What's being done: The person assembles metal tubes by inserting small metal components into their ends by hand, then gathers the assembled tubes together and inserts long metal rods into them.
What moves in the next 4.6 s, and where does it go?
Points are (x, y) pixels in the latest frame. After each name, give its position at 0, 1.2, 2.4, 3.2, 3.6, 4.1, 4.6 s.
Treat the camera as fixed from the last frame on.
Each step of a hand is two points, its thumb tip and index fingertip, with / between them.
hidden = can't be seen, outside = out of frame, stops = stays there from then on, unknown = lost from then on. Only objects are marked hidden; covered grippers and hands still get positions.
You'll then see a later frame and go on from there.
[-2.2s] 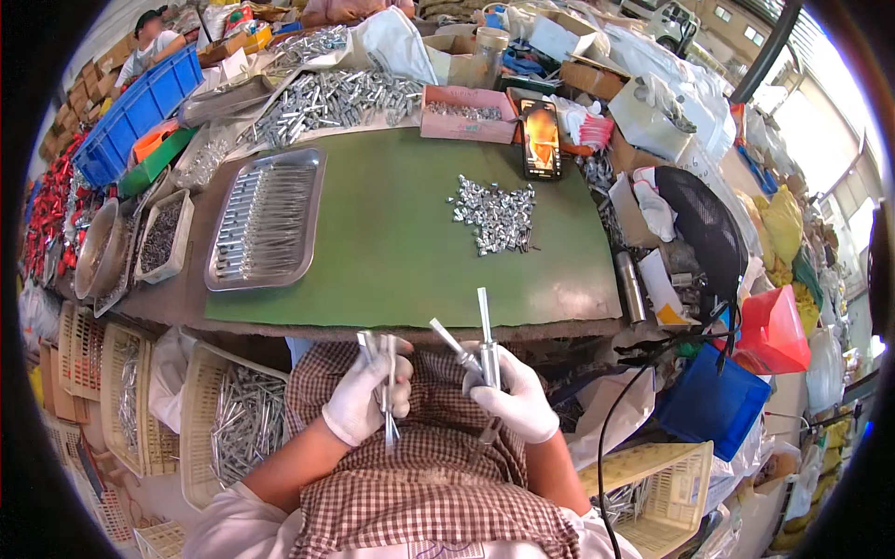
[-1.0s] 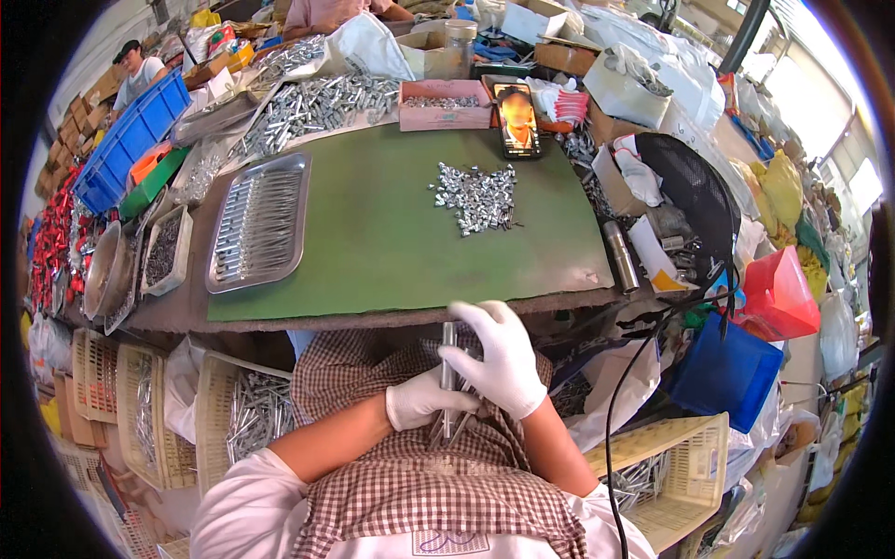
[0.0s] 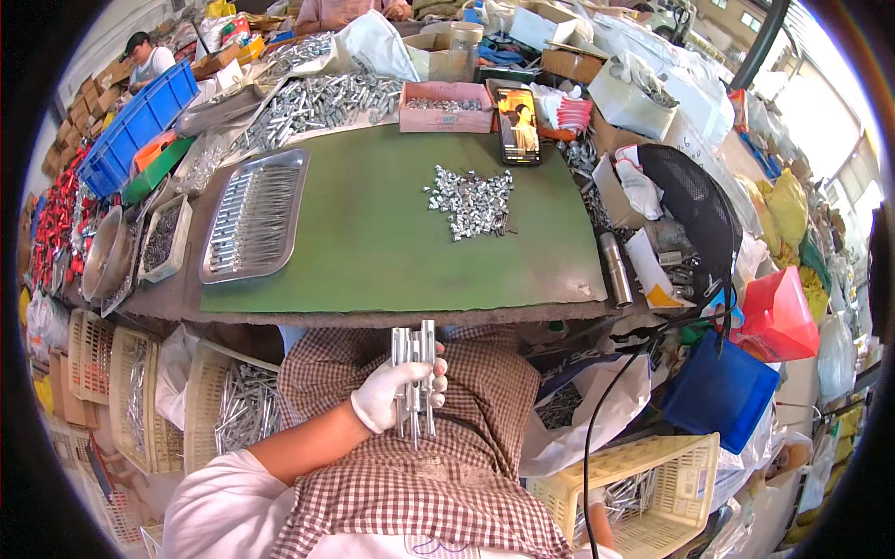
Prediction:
bundle of metal tubes: (414, 380) (412, 384) (431, 387) (343, 276) (352, 254) (348, 216) (384, 237)
left hand: (424, 367)/(438, 350) (421, 372)/(437, 354) (437, 378)/(460, 348) (312, 241)/(350, 220) (322, 228)/(364, 212) (347, 205)/(375, 198) (415, 285)/(372, 211)
right hand: (611, 476)/(617, 469) (678, 480)/(678, 476) (467, 361)/(485, 322) (352, 301)/(328, 290) (381, 273)/(350, 246) (346, 286)/(363, 159) (352, 237)/(367, 202)

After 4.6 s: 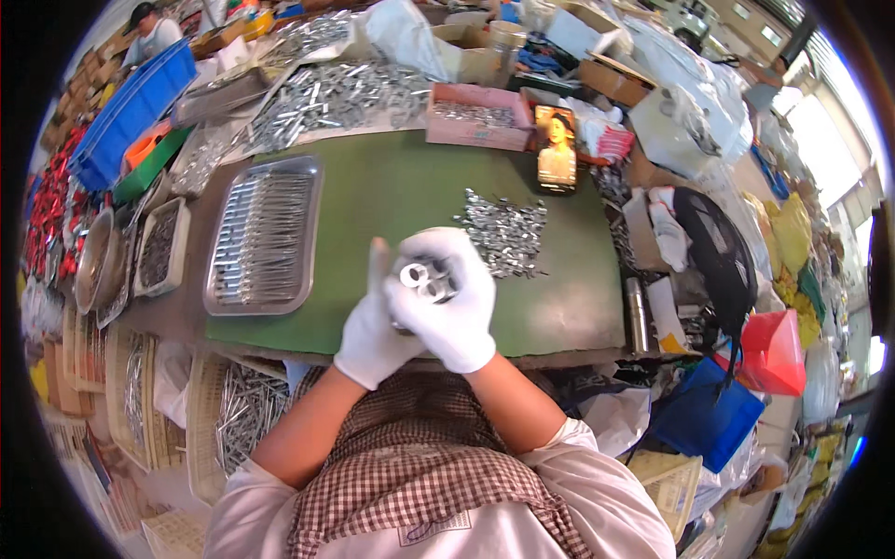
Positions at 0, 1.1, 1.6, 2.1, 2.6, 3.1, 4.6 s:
bundle of metal tubes: (424, 282) (225, 300) (320, 354) (297, 355) (317, 357) (301, 359) (315, 365)
long metal rod: hidden hidden (266, 262) (267, 242) (271, 210) (256, 261) hidden
left hand: (447, 324)/(408, 245) (251, 303)/(227, 292) (272, 322)/(292, 342) (282, 336)/(285, 304) (265, 332)/(289, 337) (286, 342)/(290, 318) (268, 327)/(287, 343)
right hand: (393, 290)/(412, 253) (312, 312)/(319, 298) (267, 267)/(264, 253) (258, 259)/(262, 258) (265, 195)/(271, 128) (267, 277)/(239, 212) (257, 256)/(262, 239)

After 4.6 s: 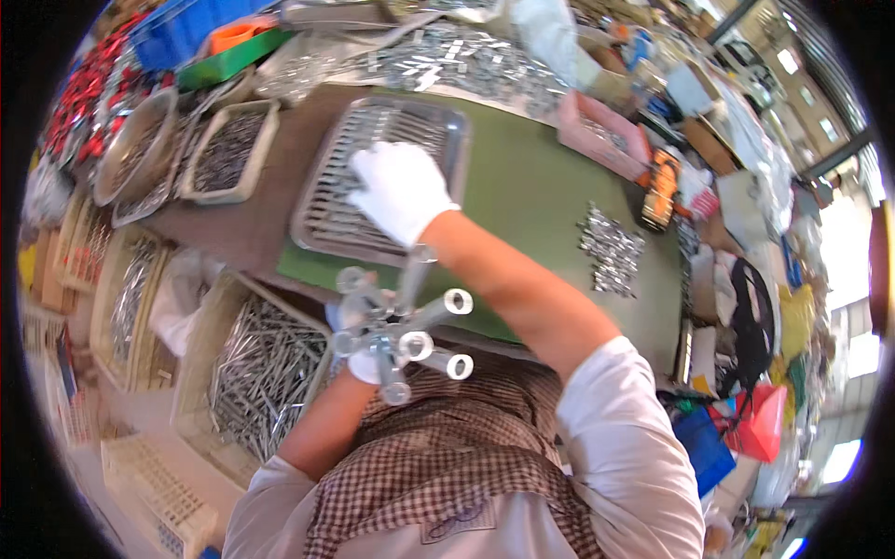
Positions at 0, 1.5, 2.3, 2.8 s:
long metal rod: (366, 189) (374, 249) hidden hidden
left hand: (343, 276)/(373, 300) (338, 279)/(371, 270) (370, 310)/(392, 289) (337, 283)/(363, 289)
right hand: (356, 195)/(366, 178) (394, 256)/(349, 209) (389, 238)/(373, 202) (359, 189)/(367, 176)

